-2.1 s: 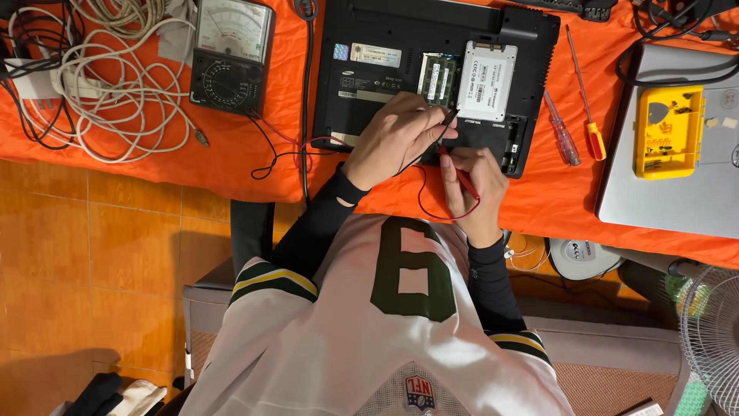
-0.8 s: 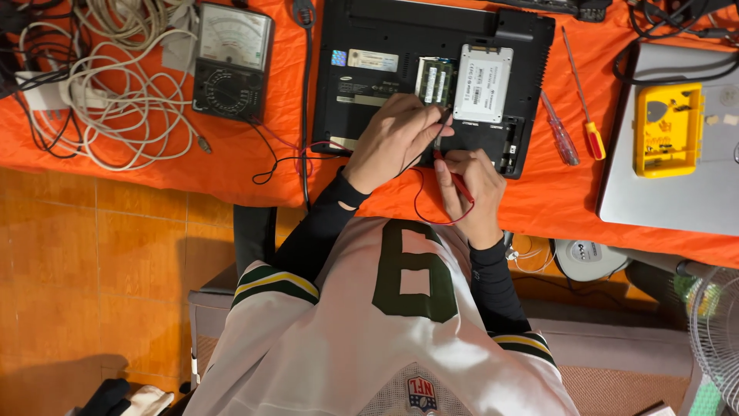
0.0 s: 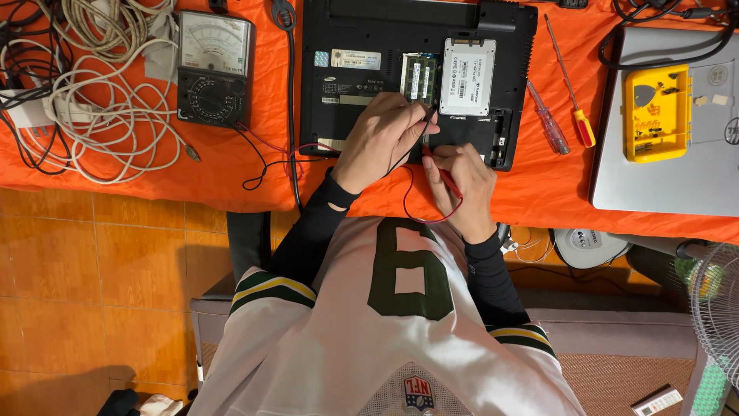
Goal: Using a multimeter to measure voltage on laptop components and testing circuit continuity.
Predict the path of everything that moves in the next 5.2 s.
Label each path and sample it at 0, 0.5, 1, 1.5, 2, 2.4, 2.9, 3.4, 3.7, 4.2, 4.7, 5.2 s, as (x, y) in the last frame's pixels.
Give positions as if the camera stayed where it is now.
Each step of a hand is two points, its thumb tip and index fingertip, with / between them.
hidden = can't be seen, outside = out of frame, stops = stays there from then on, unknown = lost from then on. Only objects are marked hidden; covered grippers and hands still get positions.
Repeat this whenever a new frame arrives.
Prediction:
black multimeter probe: (428, 116) (428, 115) (424, 112) (422, 115) (426, 114) (429, 116) (428, 116) (428, 115) (428, 116) (451, 186) (453, 199) outside
red multimeter probe: (446, 177) (444, 177) (443, 172) (441, 176) (447, 177) (446, 176) (446, 177) (445, 178) (445, 178) (465, 169) (476, 177) (566, 23)
left hand: (431, 126)/(425, 116) (428, 123)/(426, 114) (429, 126)/(424, 116) (425, 125)/(425, 118) (426, 123)/(428, 116) (429, 126)/(427, 119) (428, 124)/(427, 119) (427, 123)/(426, 119) (427, 123)/(427, 119) (444, 176)/(465, 174) (452, 189)/(462, 184) (473, 3)/outside
right hand: (424, 159)/(438, 165) (423, 158)/(436, 163) (425, 157)/(435, 163) (423, 159)/(434, 164) (426, 159)/(441, 165) (426, 159)/(439, 164) (426, 160)/(439, 165) (424, 160)/(439, 166) (425, 161)/(440, 167) (447, 166)/(460, 146) (464, 161)/(469, 137) (545, 18)/(548, 21)

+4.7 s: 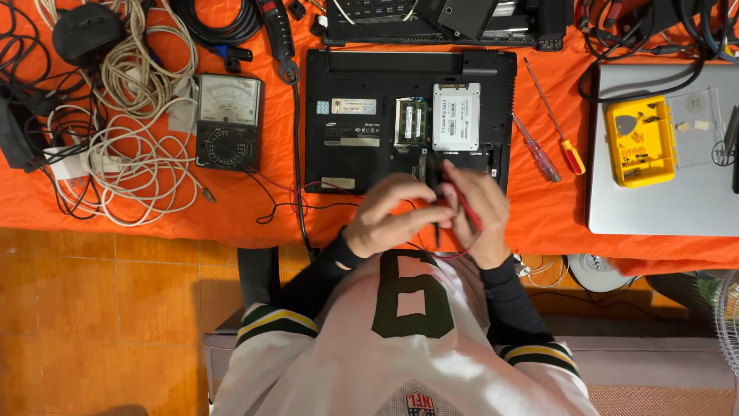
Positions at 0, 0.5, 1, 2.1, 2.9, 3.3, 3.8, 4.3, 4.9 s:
black multimeter probe: (438, 222) (422, 40) (410, 52) (413, 63) (419, 58) (422, 59) (421, 57) (422, 56) (422, 46)
red multimeter probe: (461, 200) (528, 57) (510, 71) (494, 78) (497, 72) (498, 72) (498, 67) (501, 64) (501, 57)
left hand: (437, 212)/(443, 208) (439, 49)/(444, 38) (434, 59)/(432, 51) (432, 70)/(429, 56) (436, 62)/(436, 50) (440, 64)/(439, 56) (438, 64)/(438, 54) (438, 63)/(438, 54) (439, 53)/(439, 44)
right hand: (448, 186)/(450, 164) (508, 54)/(512, 55) (502, 61)/(499, 73) (485, 67)/(484, 79) (483, 63)/(484, 76) (487, 61)/(482, 77) (484, 57)/(482, 73) (486, 55)/(483, 70) (487, 46)/(484, 62)

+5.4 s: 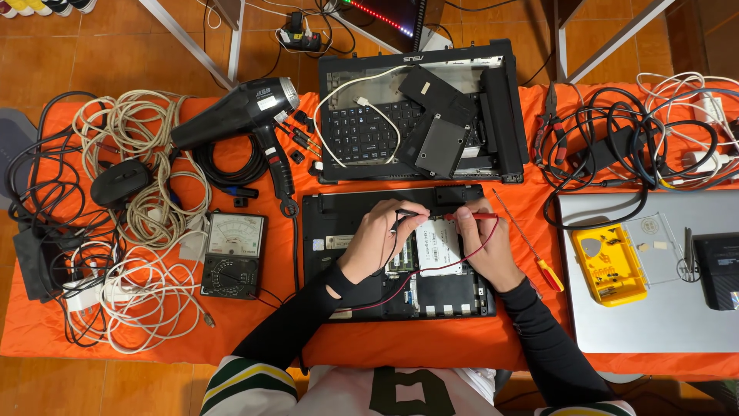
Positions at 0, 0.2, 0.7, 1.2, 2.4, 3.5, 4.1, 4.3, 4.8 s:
black multimeter probe: (409, 213) (409, 214) (410, 214) (410, 214) (411, 225) stops
red multimeter probe: (475, 216) (475, 218) (475, 219) (474, 218) (476, 231) stops
left hand: (423, 218)/(423, 211) (423, 220)/(423, 213) (424, 220)/(423, 213) (424, 220)/(424, 213) (425, 229)/(424, 220) stops
right hand: (461, 210)/(461, 218) (462, 211)/(462, 219) (462, 212)/(463, 221) (461, 213)/(462, 220) (461, 225)/(464, 233) stops

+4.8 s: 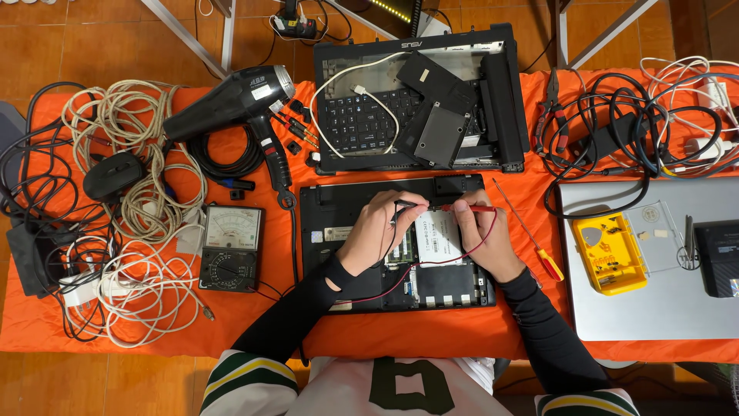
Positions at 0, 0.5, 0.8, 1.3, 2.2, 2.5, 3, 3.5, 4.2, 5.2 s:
left hand: (422, 209)/(422, 202) (422, 208)/(422, 201) (423, 209)/(422, 201) (423, 210)/(422, 202) (422, 209)/(421, 203) (421, 209)/(420, 204) (421, 212)/(420, 208) (414, 214)/(413, 211) (415, 221)/(413, 216) (415, 219)/(413, 217)
right hand: (459, 203)/(459, 209) (458, 203)/(460, 209) (459, 203)/(460, 209) (460, 203)/(460, 210) (460, 203)/(462, 211) (461, 203)/(462, 211) (464, 210)/(465, 217) (462, 213)/(464, 222) stops

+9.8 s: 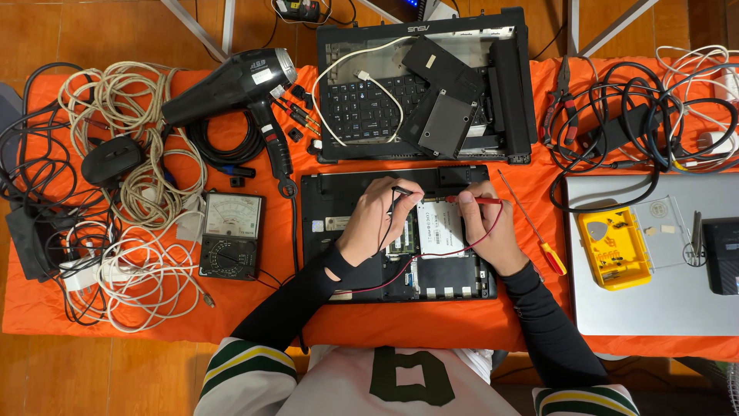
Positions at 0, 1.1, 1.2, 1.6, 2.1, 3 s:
black multimeter probe: (403, 190) (404, 190) (404, 190) (404, 191) (404, 192) (421, 207)
left hand: (417, 195)/(416, 192) (417, 195)/(415, 192) (417, 195)/(415, 192) (417, 196)/(415, 192) (417, 196)/(416, 192) (425, 220)/(449, 207)
right hand: (462, 194)/(465, 202) (463, 194)/(465, 202) (463, 194)/(465, 202) (462, 195)/(464, 201) (463, 194)/(464, 201) (471, 193)/(471, 179)

